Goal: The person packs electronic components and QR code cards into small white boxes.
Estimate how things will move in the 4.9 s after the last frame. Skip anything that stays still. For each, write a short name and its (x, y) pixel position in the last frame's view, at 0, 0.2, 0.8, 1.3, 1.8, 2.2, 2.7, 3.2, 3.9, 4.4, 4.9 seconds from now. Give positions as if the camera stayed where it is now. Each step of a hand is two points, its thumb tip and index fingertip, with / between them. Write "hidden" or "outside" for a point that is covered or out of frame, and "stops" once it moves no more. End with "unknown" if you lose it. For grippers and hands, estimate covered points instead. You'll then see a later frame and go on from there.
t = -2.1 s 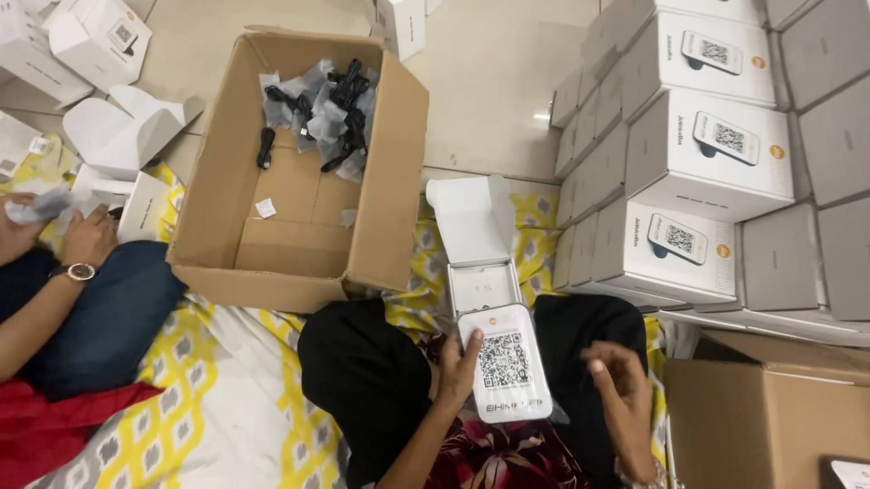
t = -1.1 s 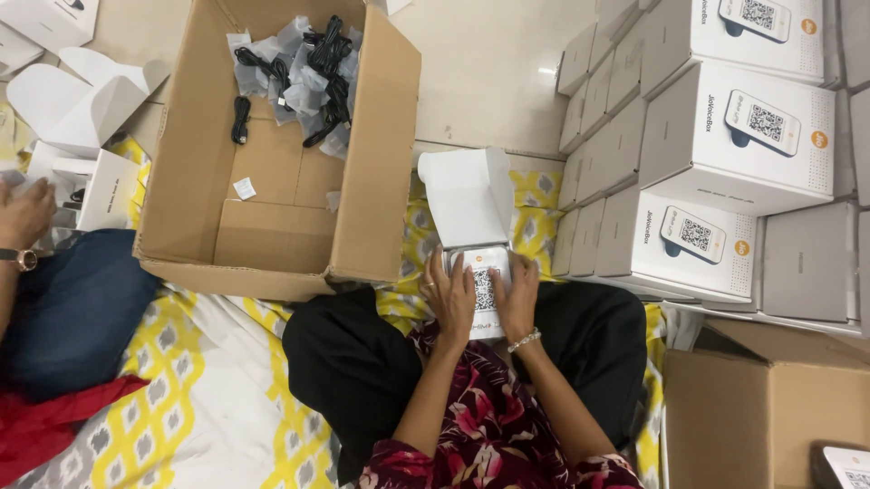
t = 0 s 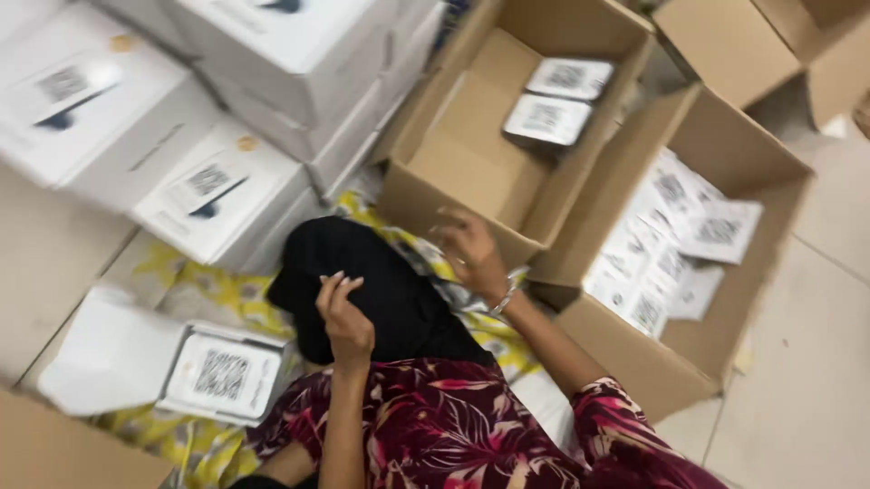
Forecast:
small white product box: (183, 367) (183, 367) (183, 367) (183, 367) (183, 367) (183, 367) (183, 367) (242, 364) (218, 379) (244, 371) (254, 364)
white QR code card: hidden hidden (615, 276) (754, 162) (263, 330) (253, 390) (251, 375) (238, 390) (223, 387) (278, 390) (287, 377)
left hand: (350, 295)/(350, 281) (522, 276)/(546, 252) (580, 305)/(616, 285) (542, 293)/(550, 278) (260, 366)/(259, 348) (304, 405)/(299, 398) (320, 384)/(332, 384) (149, 384)/(163, 388) (206, 427)/(190, 426) (259, 404)/(243, 411) (276, 391)/(264, 398)
right hand: (445, 245)/(438, 233) (670, 194)/(675, 182) (594, 277)/(619, 254) (721, 201)/(740, 204) (303, 354)/(302, 338) (249, 350)/(240, 324) (252, 416)/(217, 392) (246, 418)/(211, 398) (246, 417)/(202, 403) (269, 370)/(274, 348) (262, 355)/(254, 353)

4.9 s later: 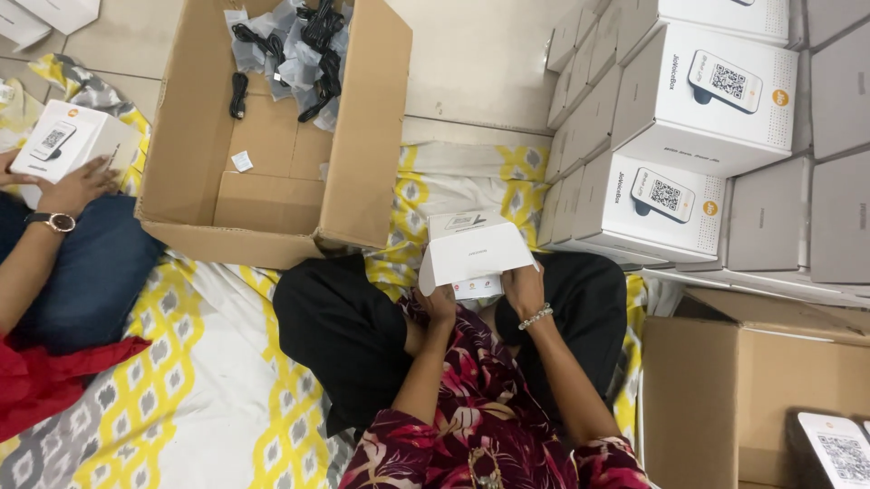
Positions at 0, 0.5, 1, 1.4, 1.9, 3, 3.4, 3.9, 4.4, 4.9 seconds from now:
small white product box: (474, 254) (483, 246) (485, 243) (477, 235) (465, 242) (471, 223) (469, 239) (469, 260) (528, 288) (675, 187)
left hand: (446, 278)/(437, 271) (457, 264)/(448, 250) (464, 273)/(464, 256) (478, 274)/(461, 258) (484, 316)/(477, 300) (437, 202)/(431, 188) (447, 270)/(441, 203) (444, 267)/(462, 225) (484, 266)/(523, 287) (643, 244)/(621, 168)
right hand: (506, 265)/(505, 258) (517, 264)/(514, 255) (506, 259)/(514, 237) (534, 232)/(524, 215) (475, 264)/(474, 258) (507, 212)/(507, 219) (485, 288)/(499, 221) (532, 250)/(531, 234) (565, 318)/(539, 296) (636, 256)/(722, 248)

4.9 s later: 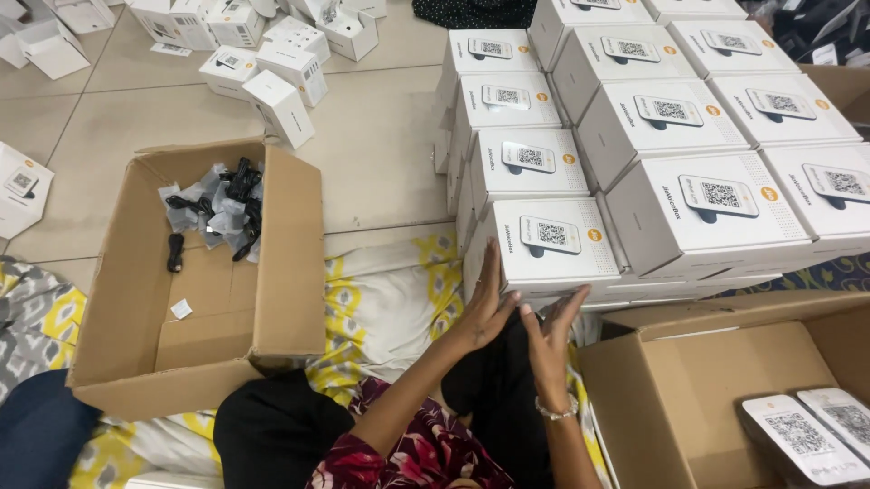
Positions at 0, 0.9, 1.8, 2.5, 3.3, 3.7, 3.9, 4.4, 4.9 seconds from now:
small white product box: (544, 247) (568, 240) stops
small white product box: outside outside outside (404, 330) (407, 312) (414, 315) (417, 326) (404, 323) (402, 327)
left hand: (525, 296)/(491, 244) (137, 469)/(127, 454) outside (396, 351)/(389, 357) (415, 395)/(409, 350) (420, 360)/(421, 339) (438, 384)/(421, 352) (446, 389)/(418, 354) (450, 385)/(430, 354)
right hand: (527, 308)/(588, 284) (387, 421)/(381, 396) outside/(236, 476) (436, 312)/(444, 286) (418, 372)/(419, 339) (443, 340)/(445, 329) (452, 307)/(450, 314) (415, 324)/(413, 294) (434, 343)/(423, 324)

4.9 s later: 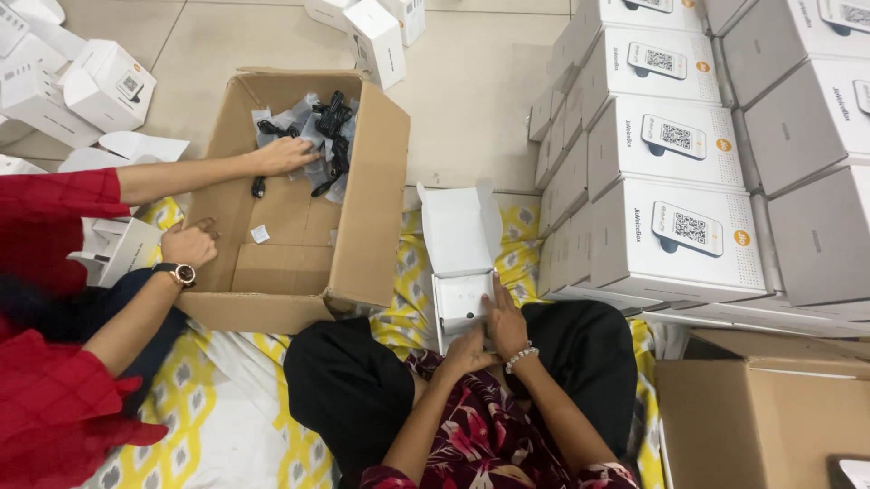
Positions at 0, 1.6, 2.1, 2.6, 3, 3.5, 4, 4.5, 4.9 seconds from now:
white QR code speaker device: hidden (859, 461) (869, 462) outside (610, 372) (531, 330) (522, 313) (495, 327) (483, 341)
right hand: (494, 315)/(486, 294) (820, 480)/outside (830, 482)/outside (818, 456)/outside (586, 420)/(641, 346) (511, 381)/(554, 297) (503, 364)/(558, 294) (483, 369)/(547, 307) (507, 376)/(505, 353)

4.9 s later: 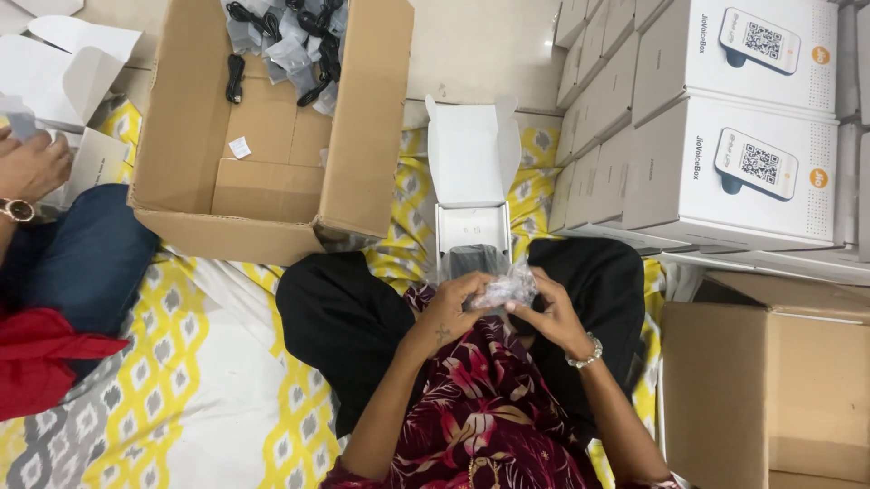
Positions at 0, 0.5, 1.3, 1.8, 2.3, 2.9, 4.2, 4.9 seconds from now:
white QR code speaker device: (483, 276) (477, 279) (478, 261) (475, 237) (468, 252) (467, 245) (450, 209) (450, 209)
white QR code card: hidden hidden hidden hidden hidden hidden outside (783, 469)
left hand: (497, 305)/(483, 297) (453, 277)/(462, 278) (449, 258)/(441, 237) (447, 208)/(445, 224) (454, 228)/(450, 213) (465, 233)/(459, 219) outside outside/(858, 408)
right hand: (506, 311)/(506, 288) (509, 272)/(502, 262) (500, 264)/(506, 242) (500, 208)/(506, 218) (483, 238)/(485, 219) (485, 239)/(490, 223) outside outside

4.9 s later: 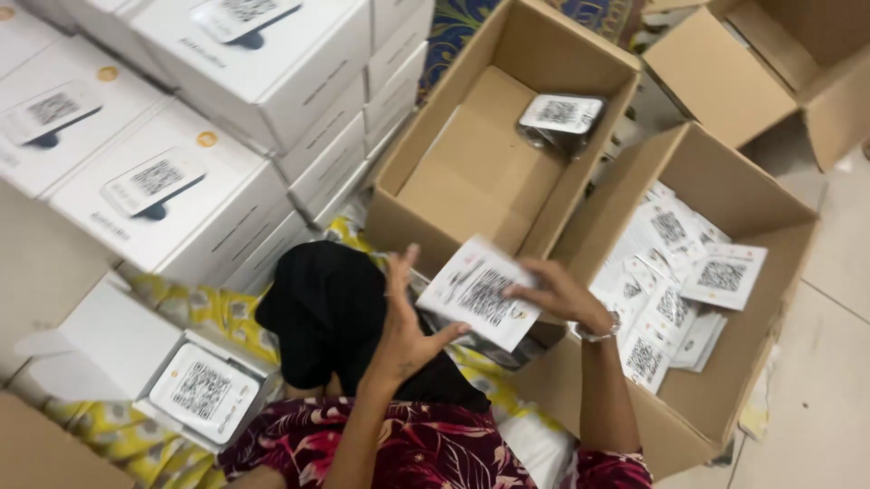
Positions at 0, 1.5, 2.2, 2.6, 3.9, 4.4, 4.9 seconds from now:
small white product box: (174, 374) (174, 374) (206, 382) (222, 392) (207, 404) (218, 390) (221, 377)
white QR code card: (484, 293) (219, 407) (218, 404) hidden hidden hidden hidden
left hand: (464, 325)/(403, 263) (258, 433)/(212, 419) (134, 402)/(129, 409) (188, 442)/(160, 446) (187, 449)/(178, 442) (200, 432)/(177, 430) (240, 438)/(208, 417)
right hand: (510, 293)/(510, 283) (222, 429)/(192, 409) (220, 456)/(189, 418) (231, 437)/(210, 407) (243, 379)/(218, 359) (247, 374)/(247, 364) (249, 349)/(232, 342)

